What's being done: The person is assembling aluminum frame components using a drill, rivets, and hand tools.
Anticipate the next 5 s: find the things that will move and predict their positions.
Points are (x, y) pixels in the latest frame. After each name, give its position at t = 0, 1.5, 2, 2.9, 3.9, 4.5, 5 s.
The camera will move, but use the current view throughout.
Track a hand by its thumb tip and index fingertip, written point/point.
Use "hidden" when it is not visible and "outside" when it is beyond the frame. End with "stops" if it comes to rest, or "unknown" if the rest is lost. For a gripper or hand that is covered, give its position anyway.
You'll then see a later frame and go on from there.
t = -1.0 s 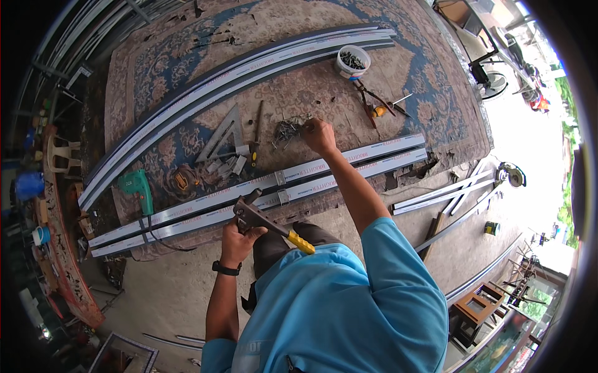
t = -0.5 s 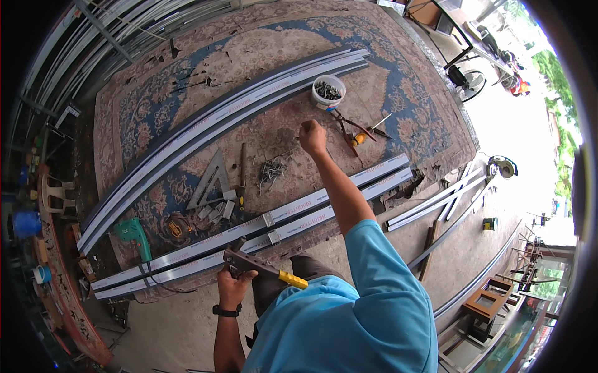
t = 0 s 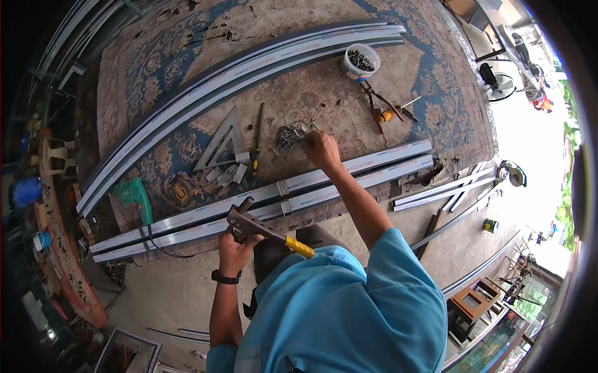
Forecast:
hand rivet gun with yellow grip: (254, 225) (278, 228) (275, 222) (273, 241) (271, 250) (276, 238) (279, 248)
small blind rivet: (301, 140) (282, 189) hidden hidden hidden hidden hidden
left hand: (263, 237)/(254, 224) (282, 233)/(271, 214) (276, 228)/(261, 212) (264, 262)/(250, 248) (272, 267)/(256, 239) (256, 263)/(245, 243) (269, 267)/(254, 242)
right hand: (306, 142)/(309, 141) (286, 181)/(286, 192) (292, 217)/(288, 192) (278, 212)/(269, 225) (285, 207)/(274, 219) (279, 202)/(266, 213) (284, 204)/(271, 215)

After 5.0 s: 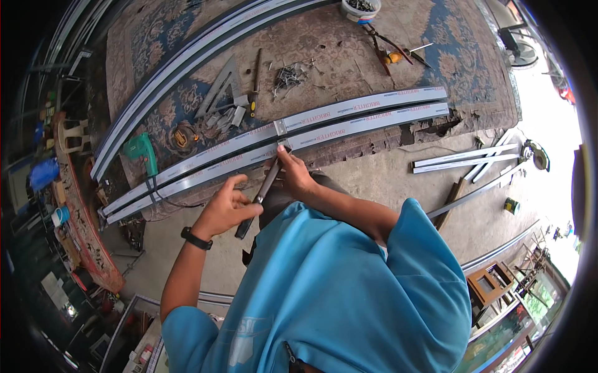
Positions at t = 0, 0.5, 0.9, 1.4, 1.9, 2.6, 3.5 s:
hand rivet gun with yellow grip: (265, 185) (246, 184) (209, 177) (186, 94) (187, 105) stops
aluminum profile with bracket: (275, 149) (275, 149) (275, 149) (275, 149) (277, 153) (341, 119) (313, 141)
aluminum profile with bracket: (272, 131) (272, 131) (272, 131) (272, 131) (272, 133) (340, 101) (310, 126)
left hand: (262, 210)/(250, 186) (251, 211)/(239, 209) (195, 216)/(198, 207) (193, 123)/(186, 109) (236, 179)/(226, 151) (338, 138)/(336, 102) (260, 149)/(254, 134)
right hand: (281, 146)/(270, 159) (261, 149)/(249, 163) (231, 167)/(232, 165) (293, 158)/(276, 123) (292, 155)/(290, 131) (298, 172)/(303, 132) (314, 134)/(319, 108)

